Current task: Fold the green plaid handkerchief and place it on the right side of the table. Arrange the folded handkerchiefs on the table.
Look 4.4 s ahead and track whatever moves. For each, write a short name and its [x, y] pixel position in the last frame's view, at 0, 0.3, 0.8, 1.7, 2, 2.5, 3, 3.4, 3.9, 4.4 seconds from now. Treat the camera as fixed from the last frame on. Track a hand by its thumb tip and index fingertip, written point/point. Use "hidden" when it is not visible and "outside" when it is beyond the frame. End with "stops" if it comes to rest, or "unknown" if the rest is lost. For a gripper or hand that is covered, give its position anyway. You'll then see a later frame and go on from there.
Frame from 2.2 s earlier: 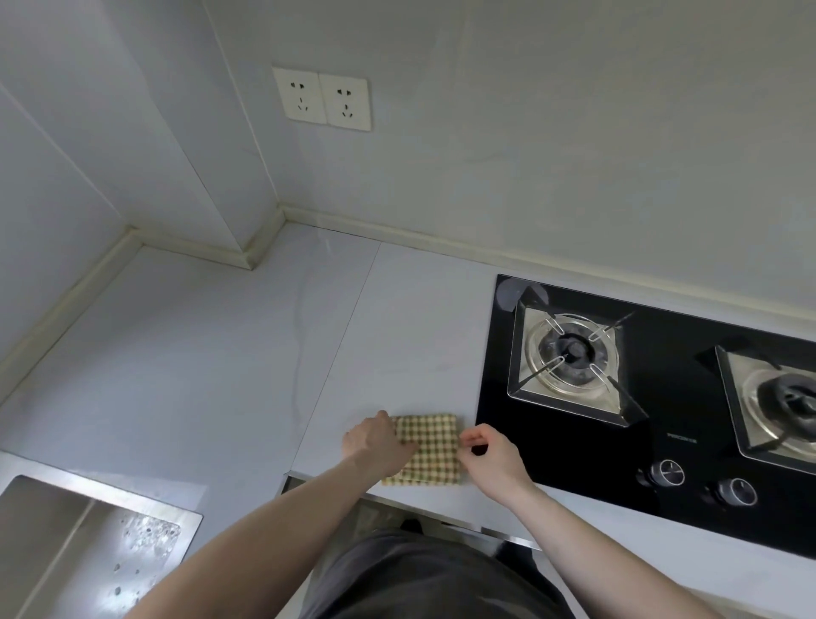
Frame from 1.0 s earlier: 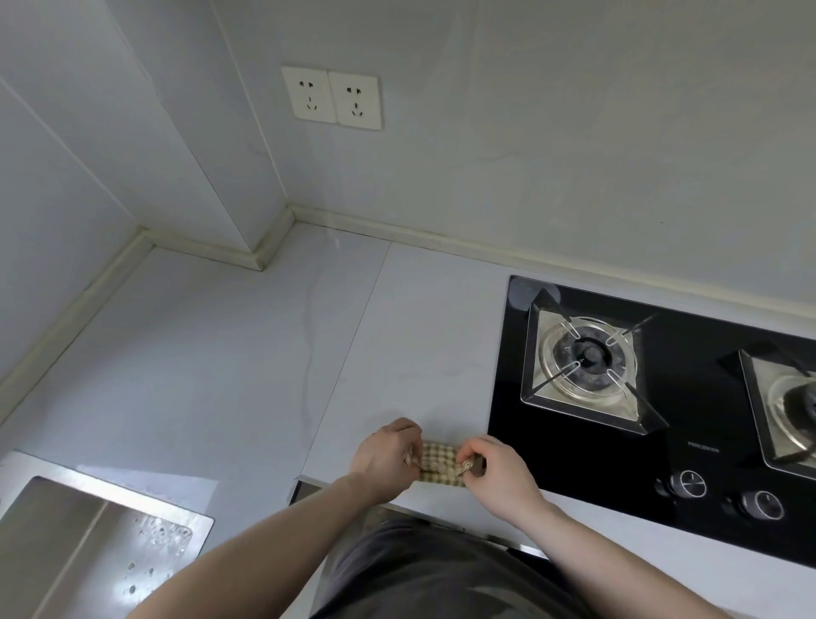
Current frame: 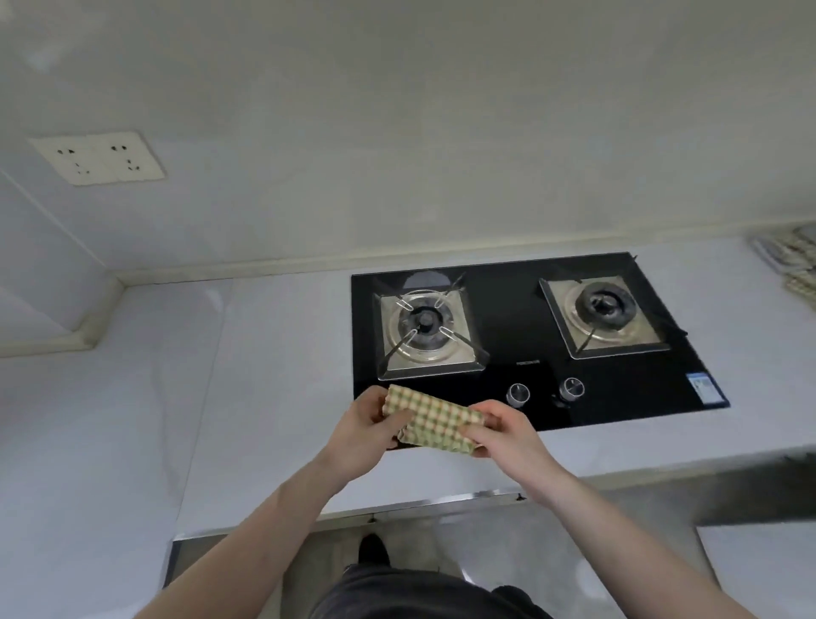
olive green plaid handkerchief: [433, 420] [619, 426] outside outside outside outside outside outside outside outside
small green checked handkerchief: hidden [809, 293] [809, 293] [809, 293] [809, 293] [809, 293] [809, 293] [809, 293] [815, 293] outside
left hand: [409, 411]/[404, 405] [591, 404]/[583, 398] outside outside outside outside outside outside outside/[812, 293] outside
right hand: [462, 430]/[459, 418] [642, 447]/[641, 433] outside outside outside outside outside outside outside outside

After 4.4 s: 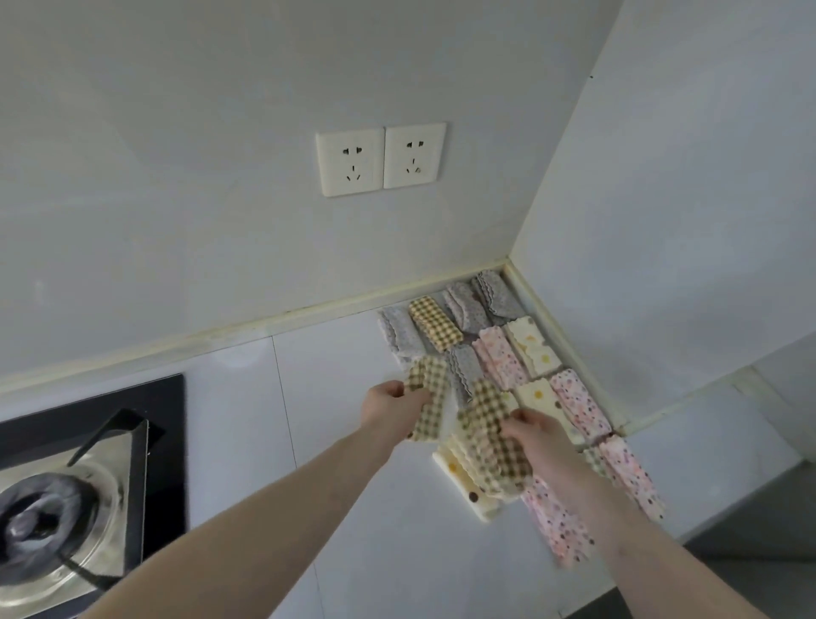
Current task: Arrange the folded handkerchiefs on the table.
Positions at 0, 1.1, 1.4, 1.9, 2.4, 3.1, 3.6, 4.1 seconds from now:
olive green plaid handkerchief: [492, 437] [439, 324] stops
small green checked handkerchief: [427, 397] [394, 322] [400, 329] stops
cream polka-dot handkerchief: [464, 482] [464, 482] [480, 467] [433, 410] [441, 441] [441, 441] [441, 441] hidden
cream yellow-dotted handkerchief: [511, 436] [511, 436] [511, 436] [500, 444] [490, 421] [426, 405] [435, 401] [424, 389]
pink speckled handkerchief: [558, 521] [558, 521] [558, 521] [558, 521] [558, 521] [547, 538] [496, 365] [463, 364]
left hand: [423, 394]/[418, 404] [381, 317]/[364, 335] [481, 454]/[445, 432] [420, 388]/[408, 381] [495, 435]/[481, 402] [419, 401]/[412, 400] [424, 400]/[421, 396] [406, 373]/[391, 374]
right hand: [498, 431]/[495, 434] [462, 305]/[465, 301] [497, 389]/[493, 383] [509, 441]/[511, 424] [501, 422]/[495, 402] [541, 517]/[542, 517] [497, 351]/[503, 342] [465, 354]/[475, 345]

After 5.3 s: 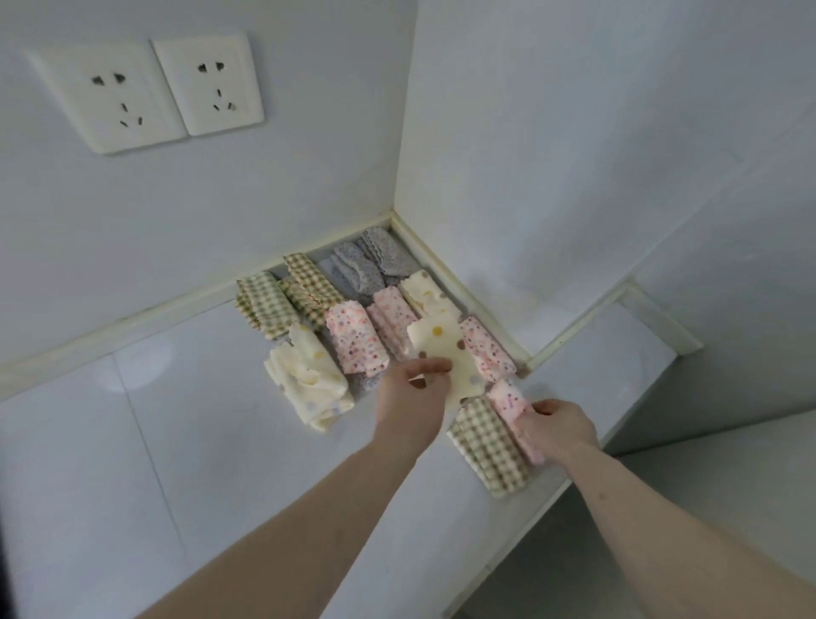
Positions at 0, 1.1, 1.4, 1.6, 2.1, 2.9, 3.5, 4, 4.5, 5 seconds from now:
cream brown-dotted handkerchief: [445, 355] [257, 284] stops
pink speckled handkerchief: [514, 415] [299, 275] stops
light green gingham handkerchief: [487, 445] [487, 445] [487, 445] [487, 445] [455, 446] [291, 352] [291, 354] [282, 321] [311, 339] [304, 350]
pink speckled handkerchief: [486, 348] [486, 348] [486, 348] [486, 348] [486, 348] [422, 335] [346, 328] [346, 327] [353, 322] [353, 322]
pale pink speckled handkerchief: [394, 319] [394, 319] [394, 319] [394, 319] [394, 319] [394, 319] [394, 319] [394, 319] [394, 319] [390, 294]
left hand: [439, 369]/[450, 361] [244, 276]/[245, 276] [300, 315]/[303, 302] [429, 404]/[409, 390] [453, 439]/[430, 429] [284, 354]/[282, 347] [303, 341]/[277, 358] [293, 352]/[282, 330] [332, 331]/[317, 317] [423, 344]/[412, 325]
right hand: [518, 412]/[521, 418] [304, 266]/[325, 253] [393, 286]/[394, 278] [486, 361]/[495, 352] [466, 413]/[473, 395] [426, 332]/[430, 336] [361, 321]/[374, 301] [371, 318]/[379, 304] [426, 309]/[428, 295] [443, 313]/[448, 317]

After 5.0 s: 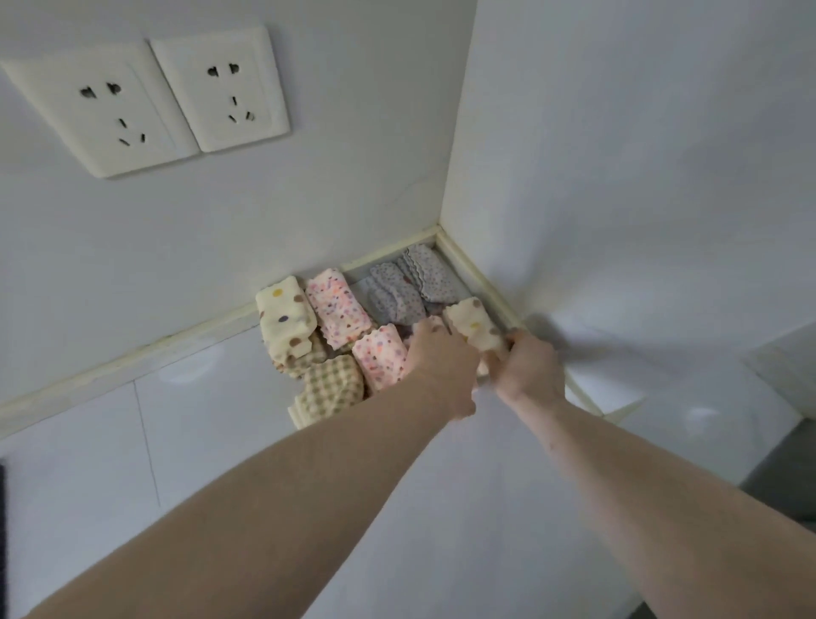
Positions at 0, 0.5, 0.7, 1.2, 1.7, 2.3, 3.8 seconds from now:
pale pink speckled handkerchief: [431, 327] [455, 316] [468, 310] [286, 298] [287, 305] [289, 314] [289, 314]
cream yellow-spotted handkerchief: [473, 328] [506, 356] [508, 314] [330, 281] [336, 293] stops
gray dotted handkerchief: [393, 294] [393, 294] [393, 294] [393, 294] [393, 294] hidden [336, 404]
gray dotted handkerchief: [432, 273] [432, 273] [432, 273] [432, 273] [432, 273] [431, 271] [385, 369]
left hand: [467, 392]/[455, 366] [481, 387]/[484, 366] [465, 318]/[456, 307] [272, 332]/[270, 317] [317, 315]/[309, 284] [414, 317]/[404, 293] [351, 470]/[335, 397]
right hand: [492, 352]/[499, 356] [516, 378]/[524, 388] [513, 335]/[519, 338] [334, 296]/[343, 293] [387, 271]/[397, 264] [429, 291]/[450, 297] [395, 395]/[401, 367]

